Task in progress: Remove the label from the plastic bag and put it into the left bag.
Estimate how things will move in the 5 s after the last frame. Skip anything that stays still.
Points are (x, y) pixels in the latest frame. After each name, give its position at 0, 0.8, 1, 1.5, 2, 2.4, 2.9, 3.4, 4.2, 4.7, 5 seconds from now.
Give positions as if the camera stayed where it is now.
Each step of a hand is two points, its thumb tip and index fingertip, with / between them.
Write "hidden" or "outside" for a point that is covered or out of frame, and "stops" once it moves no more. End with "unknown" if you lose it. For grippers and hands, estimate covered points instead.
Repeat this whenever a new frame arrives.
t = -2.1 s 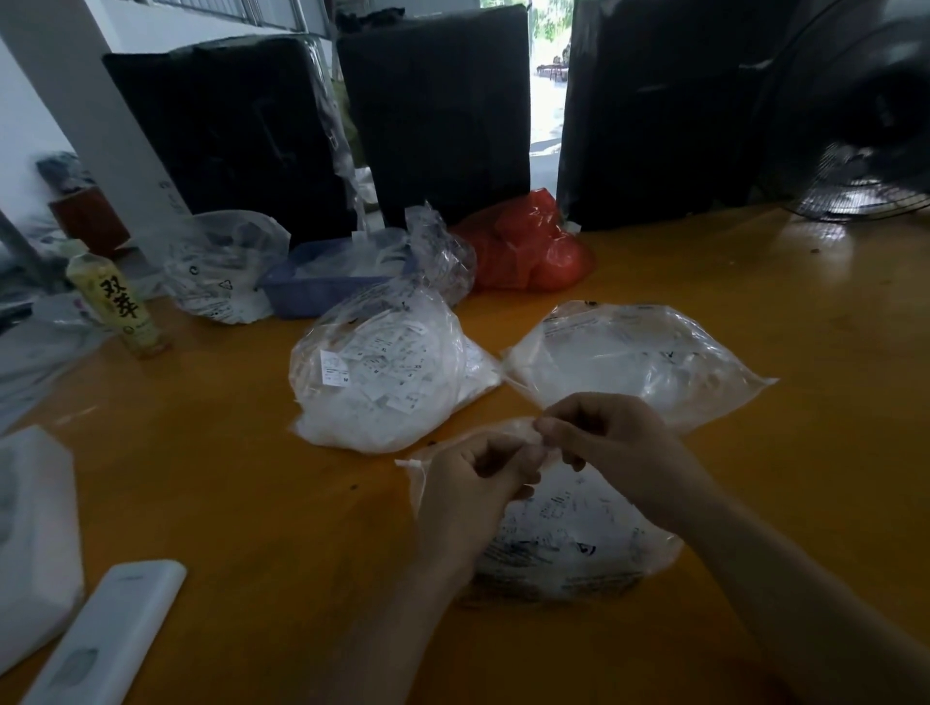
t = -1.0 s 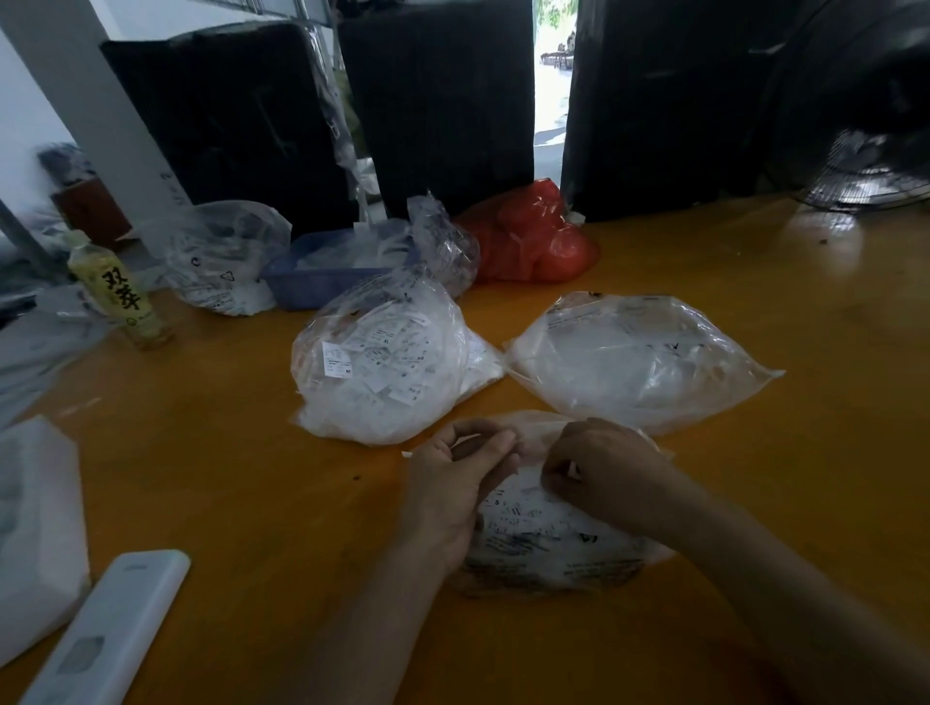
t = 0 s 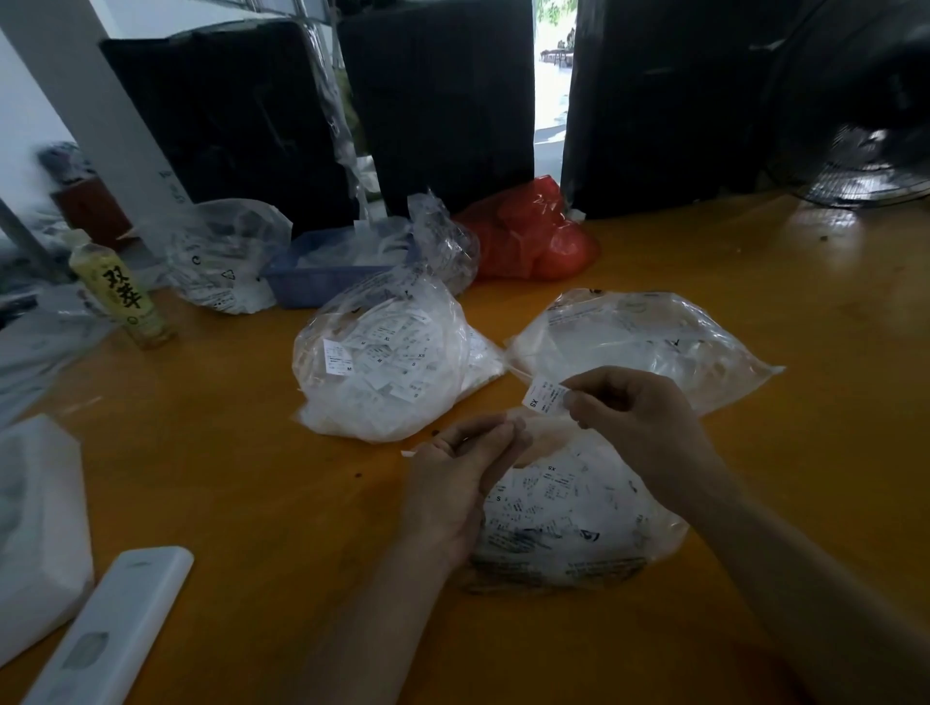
small clear plastic sleeve: (516, 438) (520, 445) (523, 447) (524, 447) (519, 449) (522, 433) (388, 346) hidden hidden hidden hidden
white printed label: (546, 397) (538, 437) (536, 435) (533, 437) (522, 444) (522, 431) (390, 346) hidden hidden hidden hidden
left hand: (512, 431)/(509, 420) (520, 426)/(512, 415) (517, 424)/(511, 415) (531, 435)/(520, 418) (520, 423)/(519, 413) (520, 428)/(511, 403) (374, 340)/(382, 330) (395, 338)/(387, 327) (551, 436)/(553, 430) (535, 377)/(537, 366) (532, 377)/(534, 375)
right hand: (568, 396)/(559, 392) (555, 425)/(540, 417) (556, 420)/(539, 412) (556, 420)/(543, 410) (532, 425)/(534, 422) (544, 417)/(544, 408) (607, 372)/(600, 360) (618, 374)/(606, 369) (617, 362)/(619, 371) (602, 334)/(610, 337) (535, 356)/(548, 373)

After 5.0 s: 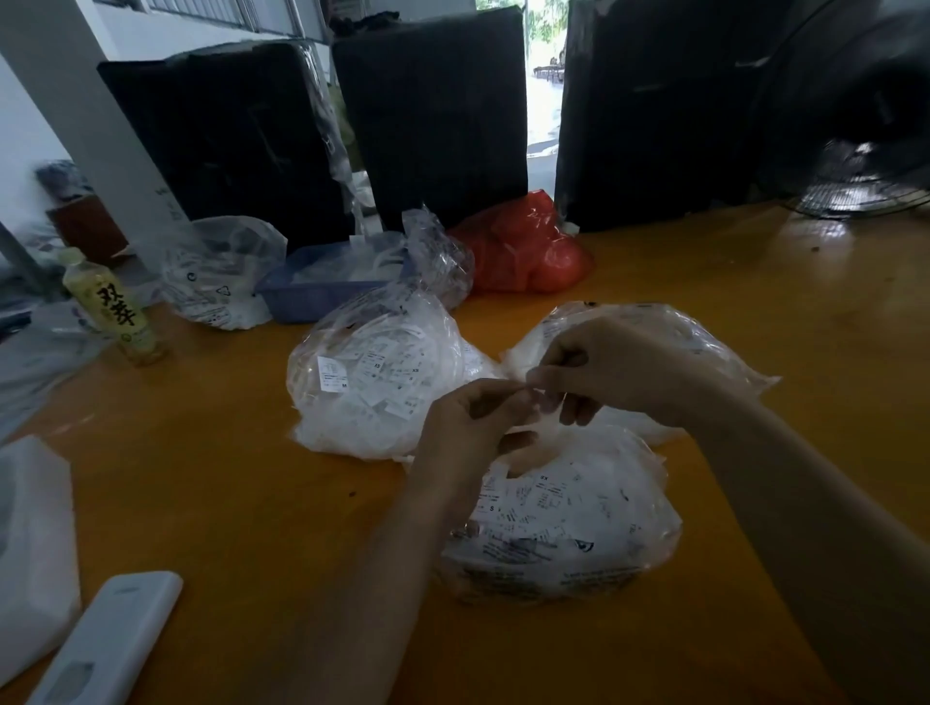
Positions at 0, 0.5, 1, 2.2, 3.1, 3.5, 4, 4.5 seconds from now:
small clear plastic sleeve: (539, 403) (499, 429) (508, 415) (505, 412) (509, 419) (508, 421) (504, 409) hidden
white printed label: hidden hidden (556, 359) (514, 380) (516, 407) (511, 415) (505, 409) hidden
left hand: (527, 393)/(529, 391) (499, 407)/(497, 404) (497, 400)/(510, 391) (521, 411)/(519, 400) (517, 416)/(510, 399) (503, 408)/(503, 397) (487, 395)/(483, 357) (375, 369)/(369, 370)
right hand: (530, 372)/(543, 389) (541, 486)/(553, 466) (535, 392)/(558, 389) (531, 360)/(523, 358) (522, 383)/(522, 376) (515, 379)/(511, 376) (519, 377)/(508, 377) (618, 383)/(594, 365)

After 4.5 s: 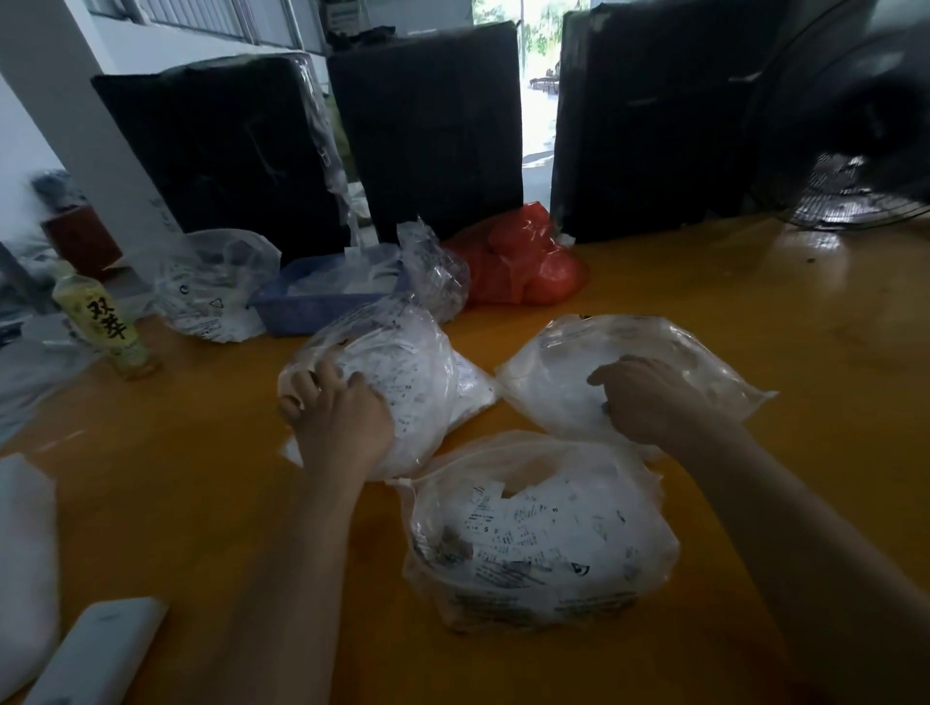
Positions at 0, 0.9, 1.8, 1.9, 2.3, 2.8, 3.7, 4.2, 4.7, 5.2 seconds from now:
small clear plastic sleeve: hidden (512, 404) (492, 392) (488, 387) (467, 360) (476, 382) (485, 383) (494, 393) stops
white printed label: hidden hidden hidden hidden hidden hidden (540, 353) (522, 355) (521, 356) (520, 372)
left hand: (368, 385)/(362, 385) (518, 412)/(512, 397) (499, 384)/(490, 380) (496, 382)/(486, 378) (467, 362)/(474, 359) (478, 381)/(487, 376) (481, 376)/(489, 369) (496, 389)/(501, 376) (499, 393)/(502, 376) (493, 377)/(509, 375)
right hand: (615, 399)/(590, 380) (521, 404)/(521, 403) (501, 398)/(513, 415) (503, 397)/(515, 415) (493, 419)/(513, 445) (478, 508)/(495, 485) (543, 352)/(541, 348) (528, 353)/(526, 344) (527, 349)/(524, 341) (529, 363)/(519, 359)

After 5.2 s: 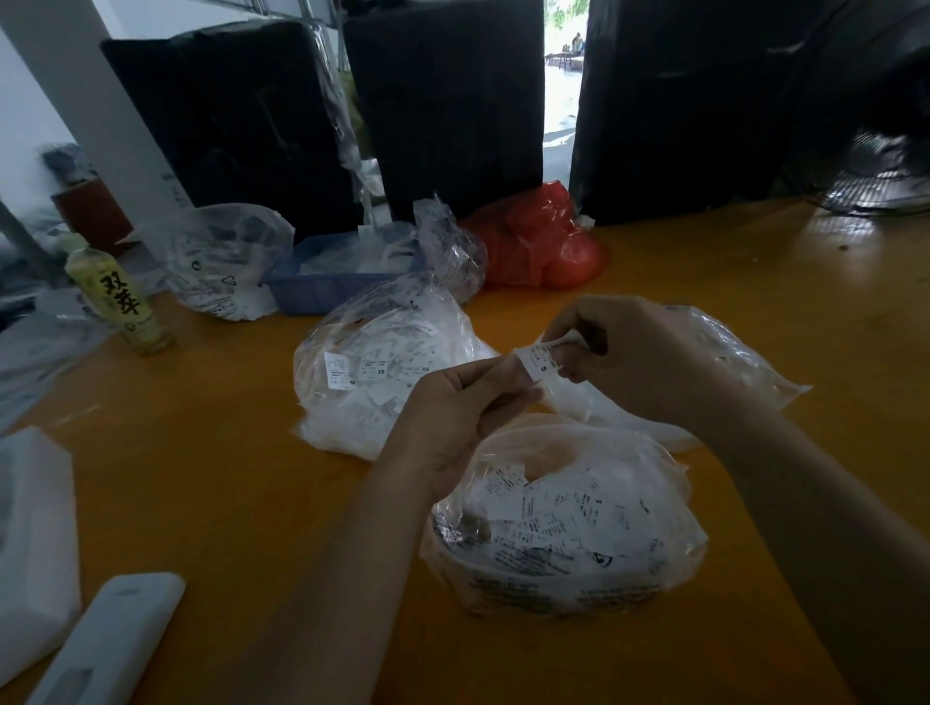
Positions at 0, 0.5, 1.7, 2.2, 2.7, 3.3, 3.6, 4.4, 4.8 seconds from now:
white printed label: (546, 356) (552, 341) (542, 367) (526, 379) (518, 386) hidden hidden hidden hidden
left hand: (519, 360)/(534, 360) (524, 369)/(541, 361) (521, 377)/(526, 361) (516, 374)/(520, 360) (513, 373)/(512, 345) (396, 374)/(393, 366) (401, 360)/(398, 338) (516, 349)/(528, 348) (513, 341)/(514, 335)
right hand: (555, 347)/(546, 342) (555, 337)/(553, 327) (556, 347)/(542, 350) (534, 365)/(534, 354) (534, 359)/(534, 358) (646, 396)/(635, 397) (653, 376)/(643, 388) (536, 369)/(544, 388) (539, 358)/(544, 372)

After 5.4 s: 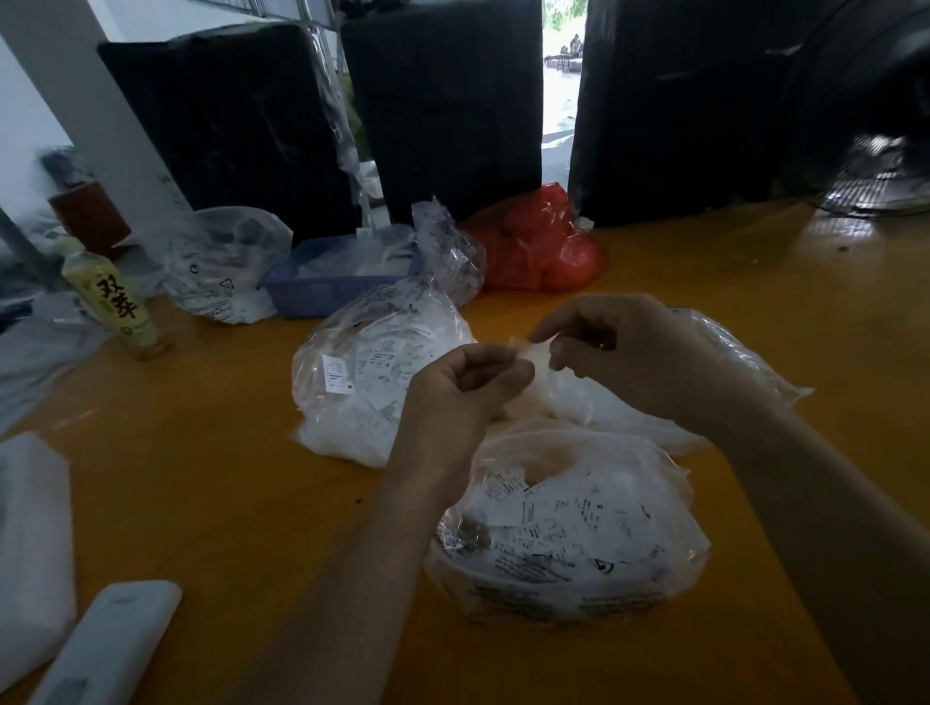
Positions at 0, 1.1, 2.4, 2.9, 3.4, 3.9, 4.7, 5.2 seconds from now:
small clear plastic sleeve: (527, 365) (526, 381) (503, 373) (503, 367) (512, 370) (513, 372) (517, 377) (513, 381)
white printed label: hidden hidden hidden (551, 361) (580, 326) (573, 301) (555, 343) (551, 355)
left hand: (527, 368)/(514, 350) (530, 379)/(525, 363) (493, 359)/(506, 359) (489, 352)/(500, 348) (509, 371)/(510, 352) (512, 369)/(513, 353) (528, 376)/(526, 353) (514, 363)/(517, 355)
right hand: (551, 350)/(533, 340) (549, 373)/(549, 365) (494, 501)/(487, 480) (548, 362)/(551, 365) (562, 350)/(568, 315) (570, 313)/(569, 313) (559, 339)/(546, 332) (559, 362)/(551, 326)

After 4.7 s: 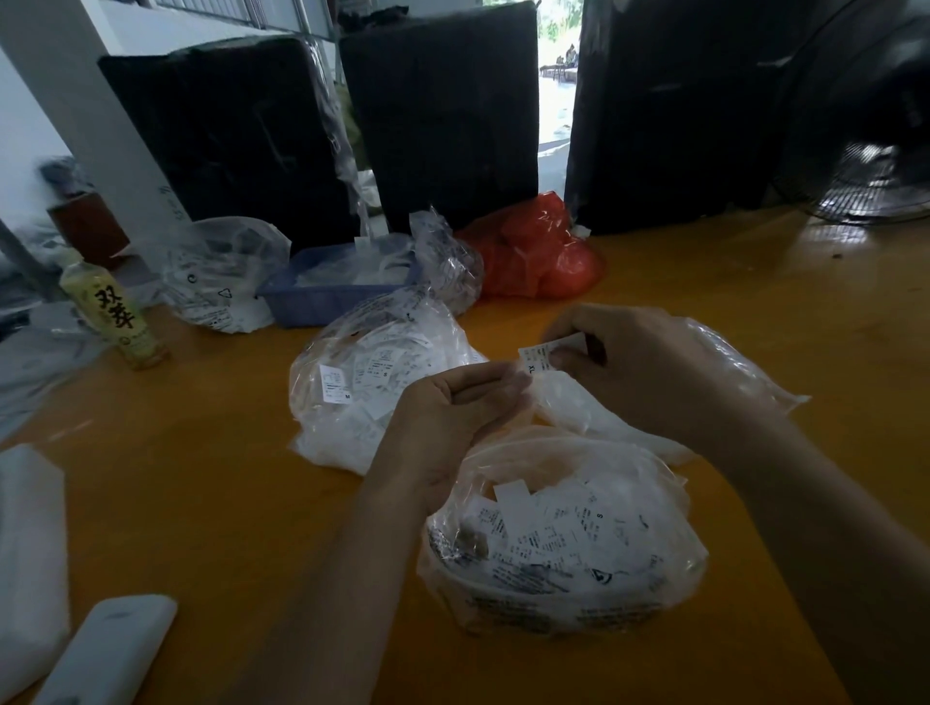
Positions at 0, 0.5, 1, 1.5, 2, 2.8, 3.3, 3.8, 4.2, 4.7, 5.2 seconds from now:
small clear plastic sleeve: (514, 387) (510, 391) (515, 393) (517, 387) (513, 387) (517, 389) (503, 401) (395, 353) hidden hidden hidden
white printed label: (552, 353) (548, 365) (551, 382) (550, 349) (546, 365) (522, 383) (505, 404) (395, 353) hidden hidden hidden
left hand: (525, 386)/(523, 363) (511, 373)/(515, 364) (523, 378)/(521, 363) (523, 385)/(524, 366) (515, 383)/(521, 367) (514, 374)/(512, 359) (511, 364)/(513, 356) (372, 366)/(394, 345) (386, 387)/(384, 371) (395, 338)/(411, 334) (520, 366)/(534, 368)
right hand: (556, 349)/(543, 342) (556, 372)/(548, 336) (556, 378)/(548, 353) (553, 349)/(560, 330) (555, 362)/(553, 347) (539, 353)/(527, 355) (513, 385)/(510, 377) (632, 344)/(637, 366) (663, 396)/(657, 411) (617, 351)/(627, 370) (537, 375)/(542, 390)

